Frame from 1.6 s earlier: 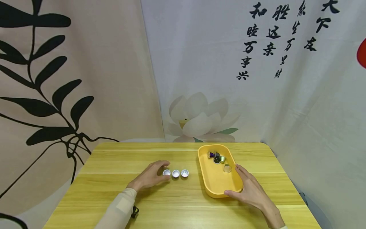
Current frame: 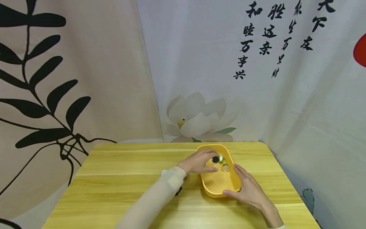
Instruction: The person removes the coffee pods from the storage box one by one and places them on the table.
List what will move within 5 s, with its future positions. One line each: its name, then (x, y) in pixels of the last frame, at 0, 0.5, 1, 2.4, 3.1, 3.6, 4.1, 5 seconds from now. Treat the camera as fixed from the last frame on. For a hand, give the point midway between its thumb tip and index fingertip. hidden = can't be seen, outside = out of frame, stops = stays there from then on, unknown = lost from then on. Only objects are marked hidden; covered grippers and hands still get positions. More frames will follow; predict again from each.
gold coffee pod: (225, 168) (225, 168) (225, 168) (220, 164) (212, 160) (211, 160) (204, 158) (179, 158)
left hand: (215, 162) (222, 162) (224, 164) (218, 169) (213, 162) (209, 161) (204, 159) (178, 159)

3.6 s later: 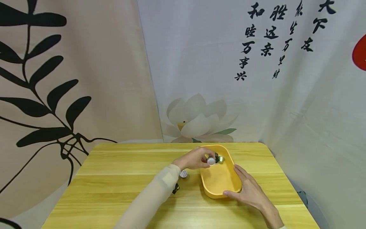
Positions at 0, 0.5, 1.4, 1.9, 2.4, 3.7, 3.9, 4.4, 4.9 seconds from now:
gold coffee pod: (211, 161) (204, 159) (178, 159) (165, 159) (155, 164) (154, 171) (154, 171) (156, 174) (156, 174)
left hand: (209, 163) (204, 160) (178, 160) (165, 159) (154, 166) (154, 173) (154, 173) (154, 172) (162, 165)

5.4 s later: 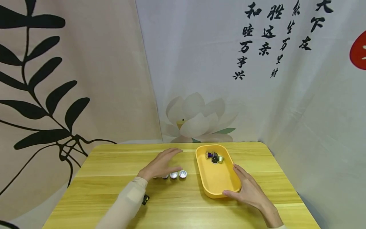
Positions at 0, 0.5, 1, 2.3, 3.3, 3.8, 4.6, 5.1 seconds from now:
black coffee pod: (214, 160) (214, 160) (214, 160) (216, 161) (215, 166) (214, 159) (198, 154) (187, 157)
left hand: (179, 159) (198, 157) (210, 158) (215, 163) (211, 167) (211, 161) (195, 156) (185, 159)

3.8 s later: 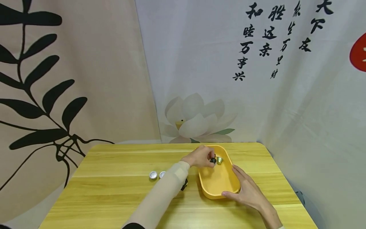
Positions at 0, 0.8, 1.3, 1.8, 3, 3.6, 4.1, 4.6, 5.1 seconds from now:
black coffee pod: (213, 160) (197, 155) (186, 158) (180, 166) (179, 182) (181, 184) stops
left hand: (210, 162) (194, 157) (184, 160) (179, 166) (179, 185) (181, 187) (182, 189) (181, 188) (181, 182)

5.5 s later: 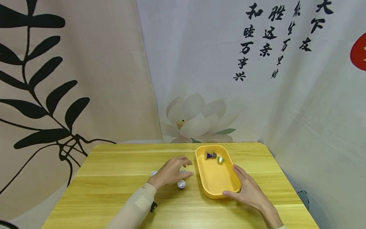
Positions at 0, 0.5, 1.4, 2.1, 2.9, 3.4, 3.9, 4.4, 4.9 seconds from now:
purple coffee pod: (208, 156) (208, 156) (208, 156) (208, 156) (208, 157) (209, 155) (207, 152) (204, 151) (199, 153)
left hand: (190, 169) (202, 159) (206, 157) (205, 158) (204, 158) (205, 157) (205, 153) (203, 153) (197, 155)

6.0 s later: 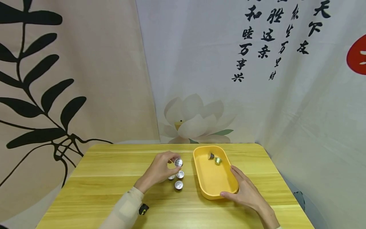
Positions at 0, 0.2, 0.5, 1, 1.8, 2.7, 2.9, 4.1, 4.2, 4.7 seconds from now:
purple coffee pod: (178, 163) (173, 167) (170, 176) (169, 184) stops
left hand: (178, 164) (173, 168) (168, 176) (168, 186) (169, 186) (169, 179) (172, 175) (193, 159) (195, 159) (204, 157)

